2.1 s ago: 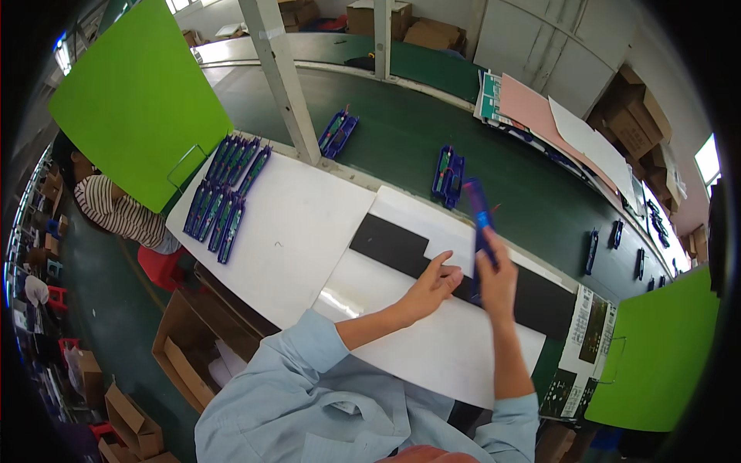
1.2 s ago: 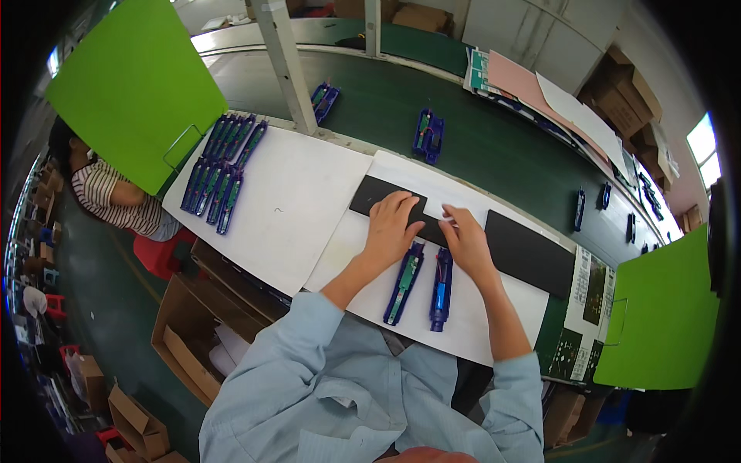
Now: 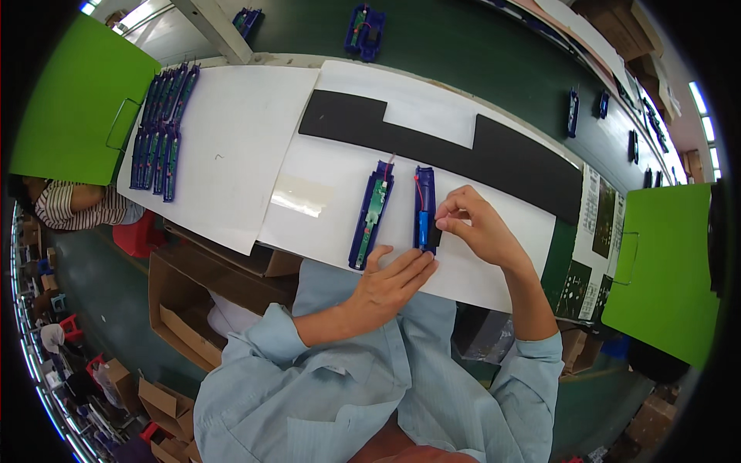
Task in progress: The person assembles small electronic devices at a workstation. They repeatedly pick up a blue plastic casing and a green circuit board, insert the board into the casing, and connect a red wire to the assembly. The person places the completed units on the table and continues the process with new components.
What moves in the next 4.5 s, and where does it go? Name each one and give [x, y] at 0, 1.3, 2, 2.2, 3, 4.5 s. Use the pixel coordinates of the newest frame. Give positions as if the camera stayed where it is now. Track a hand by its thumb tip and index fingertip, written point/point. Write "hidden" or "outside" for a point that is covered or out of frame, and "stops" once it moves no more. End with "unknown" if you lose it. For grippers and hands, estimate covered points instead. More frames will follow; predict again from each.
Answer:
blue casing with green circuit board: [372, 215] [372, 215] [374, 213] [377, 213] [379, 222] [396, 154]
blue casing with battery: [425, 212] [421, 233] [394, 243] [394, 245] [398, 248] [424, 172]
small black foam pad: [437, 235] [425, 244] hidden hidden hidden [426, 182]
left hand: [408, 279]/[432, 263] [400, 213]/[400, 206] [368, 242]/[373, 228] [371, 246]/[377, 231] [380, 282]/[382, 258] [379, 210]/[386, 193]
right hand: [440, 223]/[441, 218] [409, 214]/[410, 207] [379, 227]/[378, 220] [382, 225]/[383, 219] [385, 233]/[388, 230] [414, 205]/[416, 156]

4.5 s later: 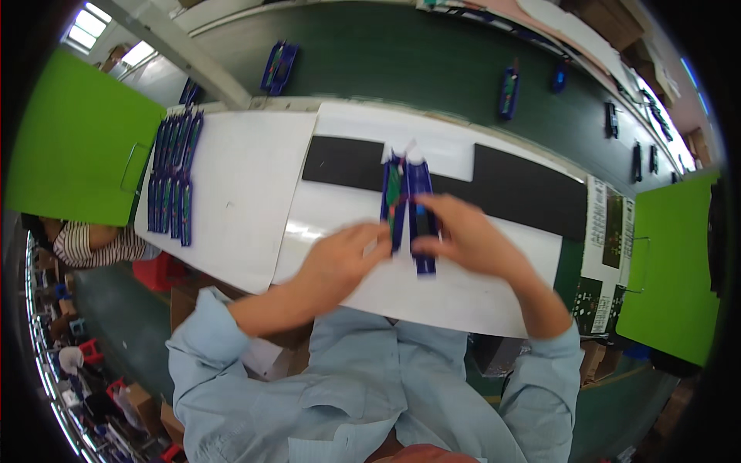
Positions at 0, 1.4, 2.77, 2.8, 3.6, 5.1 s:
blue casing with green circuit board: [393, 203] [254, 106] stops
blue casing with battery: [421, 216] [266, 106] stops
blue casing with green circuit board: [508, 91] [423, 219] [385, 265] stops
blue casing with battery: [559, 78] [429, 216] [416, 262] [416, 262] [419, 259] [413, 271]
small black foam pad: [424, 227] [377, 69] [377, 69] [377, 69] hidden hidden
small black foam pad: hidden hidden [387, 146] [386, 148] [418, 278] [410, 288]
left hand: [383, 253]/[388, 238] [437, 251]/[425, 223] [388, 184]/[378, 155] [385, 185]/[377, 158] [403, 322]/[419, 307] [398, 277]/[395, 271]
right hand: [416, 246]/[415, 197] [438, 267]/[450, 233] [391, 140]/[397, 135] [392, 141]/[397, 136] [421, 272]/[424, 267] [407, 273]/[407, 267]

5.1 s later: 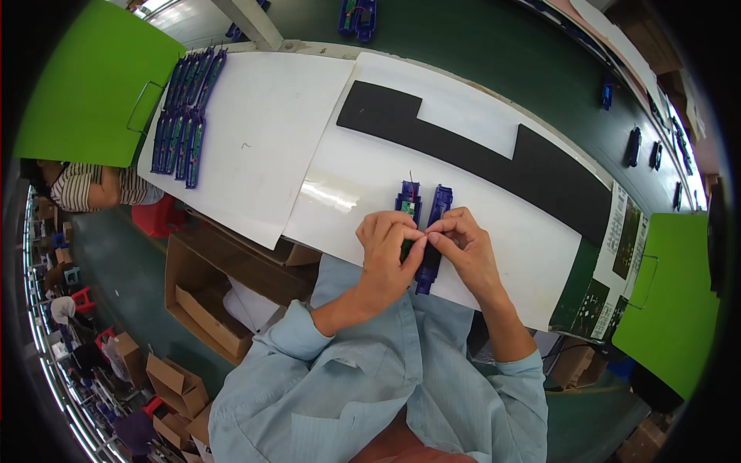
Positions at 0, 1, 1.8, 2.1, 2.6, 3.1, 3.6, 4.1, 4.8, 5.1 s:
blue casing with green circuit board: [405, 220] [408, 232] [414, 234] [414, 233] [412, 235] [410, 234] [406, 235] [452, 89] [435, 31] [435, 31]
blue casing with battery: [433, 240] [428, 250] [427, 259] [428, 259] [427, 260] [429, 259] [425, 257] [472, 118] [452, 41] [452, 41]
blue casing with green circuit board: [632, 147] [632, 147] [632, 147] [632, 147] [632, 147] [632, 147] [632, 147] [632, 147] [632, 147] [635, 92]
blue casing with battery: [607, 95] [607, 95] [607, 95] [607, 95] [607, 95] [607, 95] [607, 95] [607, 95] [568, 43] [607, 93]
small black foam pad: [431, 257] hidden hidden hidden hidden [425, 277] [422, 274] [472, 126] [449, 46] [449, 46]
left hand: [420, 244]/[419, 236] [397, 263]/[403, 253] [402, 306]/[400, 279] [402, 306]/[399, 279] [401, 305]/[396, 278] [396, 305]/[397, 278] [391, 306]/[387, 287] [461, 138]/[449, 122] [430, 260]/[447, 243] [432, 258]/[449, 242]
right hand: [430, 240]/[430, 234] [416, 254]/[411, 242] [412, 254]/[415, 252] [413, 257]/[414, 254] [412, 265]/[409, 258] [422, 294]/[441, 237] [418, 293]/[432, 244] [476, 135]/[473, 108] [551, 60]/[565, 51] [586, 98]/[604, 105]

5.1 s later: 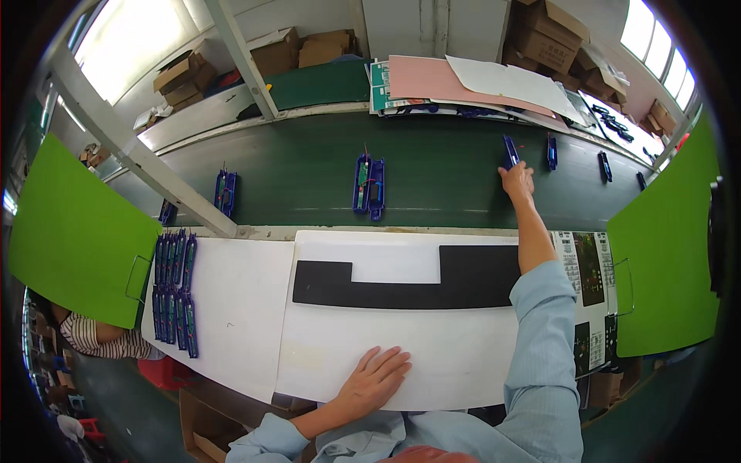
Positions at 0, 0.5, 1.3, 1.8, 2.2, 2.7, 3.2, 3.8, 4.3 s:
blue casing with green circuit board: [509, 169] [372, 352] [358, 367] stops
blue casing with battery: [512, 156] [380, 355] [385, 364] [385, 364] [385, 364] [392, 356] [395, 356] [389, 368] [389, 366]
small black foam pad: hidden hidden hidden [354, 261] [413, 342] [395, 371] [393, 371] [385, 381] [385, 381]
left hand: [398, 382]/[408, 366] [379, 357]/[376, 338] [363, 318]/[342, 289] [362, 304]/[339, 277] [373, 384]/[368, 368] [393, 407]/[396, 394] [383, 408]/[390, 396] [363, 360]/[365, 349] [367, 358]/[364, 354]
right hand: [499, 169]/[517, 164] [387, 369]/[385, 343] [381, 300]/[381, 288] [352, 268]/[356, 259] [412, 336]/[413, 332] [393, 365]/[398, 360] [410, 348]/[411, 341] [374, 355]/[376, 350] [376, 356]/[376, 351]

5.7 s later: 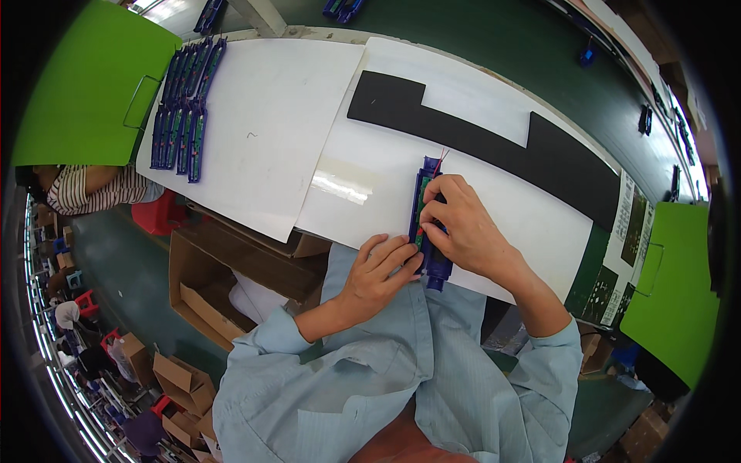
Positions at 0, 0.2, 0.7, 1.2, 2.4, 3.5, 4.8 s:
blue casing with green circuit board: [423, 211] [423, 211] [422, 208] [429, 207] [402, 3] stops
blue casing with battery: [441, 237] [442, 238] [441, 234] [456, 233] [422, 12] stops
blue casing with green circuit board: [196, 147] [196, 147] [196, 147] [196, 147] [196, 147] [196, 147] [406, 211]
blue casing with battery: [587, 53] [587, 53] [587, 53] [587, 53] [564, 34] [441, 217] [441, 214]
left hand: [413, 278]/[420, 258] [414, 278]/[421, 258] [415, 279]/[420, 258] [414, 280]/[420, 258] [356, 100]/[353, 85] [413, 159]/[409, 137] [419, 281]/[437, 268]
right hand: [429, 227]/[433, 225] [430, 226]/[434, 224] [429, 230]/[431, 230] [430, 233]/[427, 226] [548, 40]/[554, 29] [447, 123]/[447, 107] [446, 230]/[451, 222]

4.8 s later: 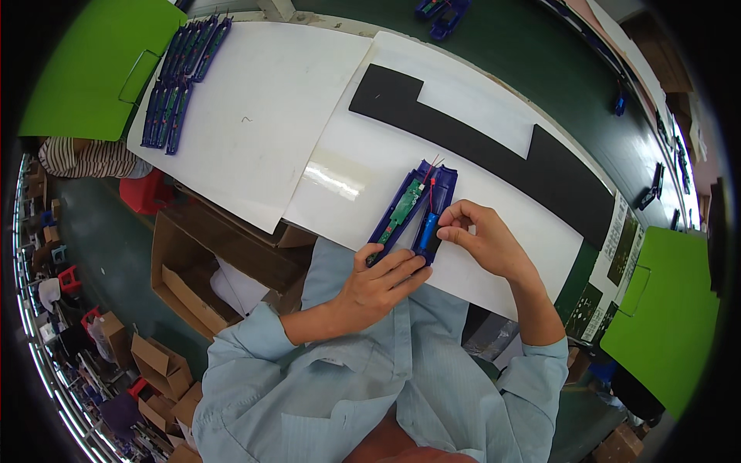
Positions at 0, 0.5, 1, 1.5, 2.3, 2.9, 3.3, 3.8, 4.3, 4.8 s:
blue casing with green circuit board: [398, 212] [401, 211] [412, 198] [412, 198] [406, 216] stops
blue casing with battery: [433, 218] [433, 218] [430, 226] [434, 229] [424, 241] stops
left hand: [405, 284]/[424, 272] [405, 285]/[424, 272] [407, 239]/[422, 225] [411, 205]/[411, 199] [389, 242]/[394, 231] [392, 283]/[393, 260] [395, 285]/[393, 262] [394, 285]/[394, 263] [389, 283]/[392, 263] [388, 282]/[390, 262]
right hand: [437, 235]/[442, 227] [434, 231]/[440, 222] [425, 196]/[430, 189] [423, 210]/[427, 203] [408, 233]/[407, 225] [412, 231]/[416, 226] stops

